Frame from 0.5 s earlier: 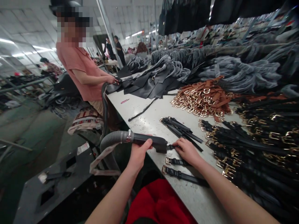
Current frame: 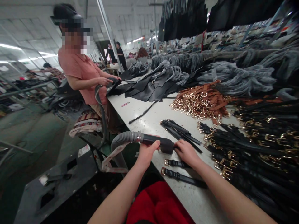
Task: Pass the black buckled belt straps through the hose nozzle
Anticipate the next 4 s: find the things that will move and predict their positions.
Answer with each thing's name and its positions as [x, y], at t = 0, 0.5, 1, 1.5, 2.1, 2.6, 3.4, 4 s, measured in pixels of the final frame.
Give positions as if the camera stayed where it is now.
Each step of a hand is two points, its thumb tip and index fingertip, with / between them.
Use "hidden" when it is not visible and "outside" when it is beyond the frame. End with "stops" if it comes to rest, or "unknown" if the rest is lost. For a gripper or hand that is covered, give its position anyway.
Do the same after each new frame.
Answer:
black hose nozzle with gray hose: [157, 142] [151, 142] [149, 141] [140, 145] [136, 153] [135, 155] [129, 160] [130, 159]
black buckled strap: [177, 147] [175, 147] [175, 146] [172, 146] [169, 146] [168, 147] [164, 147] [171, 147]
left hand: [157, 141]/[154, 138] [152, 139]/[151, 136] [148, 138]/[147, 137] [136, 142]/[135, 140] [131, 150]/[130, 147] [131, 152]/[129, 149] [124, 157]/[122, 153] [125, 157]/[124, 152]
right hand: [175, 148]/[172, 147] [178, 148]/[173, 144] [178, 148]/[173, 143] [176, 148]/[173, 144] [170, 148]/[168, 146] [170, 148]/[168, 147] [167, 147]/[165, 150] [174, 144]/[174, 145]

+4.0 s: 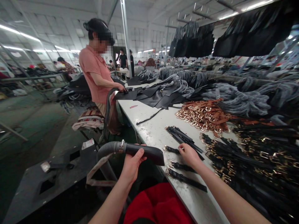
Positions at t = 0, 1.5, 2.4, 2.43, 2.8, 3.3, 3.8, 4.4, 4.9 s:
black hose nozzle with gray hose: [145, 152] [145, 150] [139, 156] [139, 157] [137, 157] [136, 159] [135, 160] [137, 161] [135, 163]
left hand: [142, 149]/[139, 146] [142, 146]/[138, 144] [137, 153]/[134, 150] [137, 153]/[134, 150] [134, 154]/[131, 151] [133, 155]/[130, 152] [131, 157]/[129, 153] [133, 158]/[130, 154] [131, 159]/[129, 156]

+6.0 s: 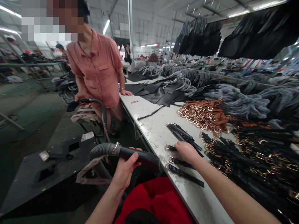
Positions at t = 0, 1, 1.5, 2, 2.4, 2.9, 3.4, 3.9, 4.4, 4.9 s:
black hose nozzle with gray hose: [140, 156] [138, 159] [138, 163] [138, 166] [142, 160] [158, 141] [166, 138] [173, 139] [156, 136] [159, 140]
black buckled strap: [175, 149] [177, 150] [175, 152] [174, 154] [178, 152] [181, 152] [183, 150] [185, 152] [181, 151] [180, 152]

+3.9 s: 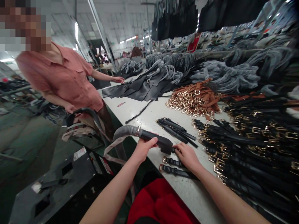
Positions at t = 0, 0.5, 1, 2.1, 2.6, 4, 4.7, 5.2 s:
black hose nozzle with gray hose: [156, 140] [139, 142] [143, 144] [130, 150] [130, 151] [150, 137] [134, 151] [131, 156]
black buckled strap: hidden hidden hidden hidden [170, 128] [171, 140] [166, 142] [165, 142]
left hand: [156, 138]/[153, 135] [139, 139]/[138, 136] [142, 140]/[142, 138] [119, 148]/[119, 144] [120, 151]/[119, 147] [145, 135]/[142, 134] [127, 147]/[126, 145] [125, 152]/[123, 150]
right hand: [175, 149]/[173, 147] [175, 149]/[173, 148] [175, 149]/[173, 148] [170, 135]/[169, 131] [174, 129]/[171, 130] [170, 141]/[168, 141] [167, 142]/[165, 139] [165, 144]/[163, 141]

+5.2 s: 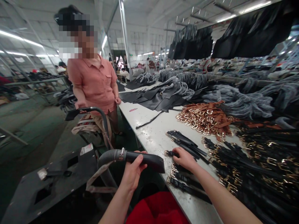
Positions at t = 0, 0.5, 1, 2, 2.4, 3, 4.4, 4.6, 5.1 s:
black hose nozzle with gray hose: [146, 160] [147, 161] [151, 156] [173, 147] [169, 146] [156, 149] [164, 151] [170, 151] [167, 150]
black buckled strap: [175, 154] [176, 155] [178, 156] [185, 156] [183, 155] [179, 157] [184, 173] stops
left hand: [141, 155]/[138, 152] [142, 157]/[139, 154] [147, 152]/[144, 150] [173, 144]/[169, 142] [169, 143]/[165, 141] [157, 145]/[154, 144] [166, 148]/[161, 146] [168, 148]/[163, 146] [169, 148]/[165, 145]
right hand: [175, 157]/[172, 153] [177, 158]/[174, 154] [180, 158]/[176, 155] [182, 157]/[179, 153] [182, 157]/[180, 153] [182, 157]/[179, 155] [184, 162]/[181, 161] [184, 162]/[181, 159] [185, 162]/[182, 155]

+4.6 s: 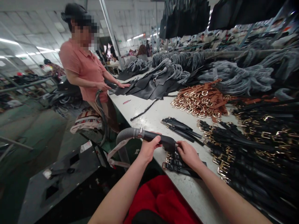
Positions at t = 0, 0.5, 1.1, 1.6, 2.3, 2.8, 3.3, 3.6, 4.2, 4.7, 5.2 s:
black hose nozzle with gray hose: [160, 139] [157, 139] [146, 142] [138, 151] [142, 152] [139, 153] [136, 157] [141, 153] [159, 136] [131, 154] [121, 178]
black buckled strap: [178, 146] [177, 146] [175, 149] [172, 148] [172, 148] [171, 148] [173, 147] [175, 149] [178, 149] [177, 149] [188, 156]
left hand: [158, 137]/[154, 135] [158, 136]/[156, 134] [143, 139]/[140, 137] [133, 147]/[132, 144] [136, 148]/[135, 145] [133, 149]/[132, 146] [129, 152]/[128, 149] [135, 149]/[133, 146] [159, 133]/[156, 131] [123, 150]/[122, 148] [114, 174]/[114, 167]
right hand: [178, 147]/[176, 145] [179, 147]/[176, 141] [178, 147]/[176, 144] [172, 151]/[173, 150] [172, 151]/[173, 150] [173, 149]/[172, 151] [175, 147]/[174, 149] [180, 146]/[179, 147] [181, 150]/[178, 149] [183, 148]/[182, 150] [199, 162]/[197, 160]

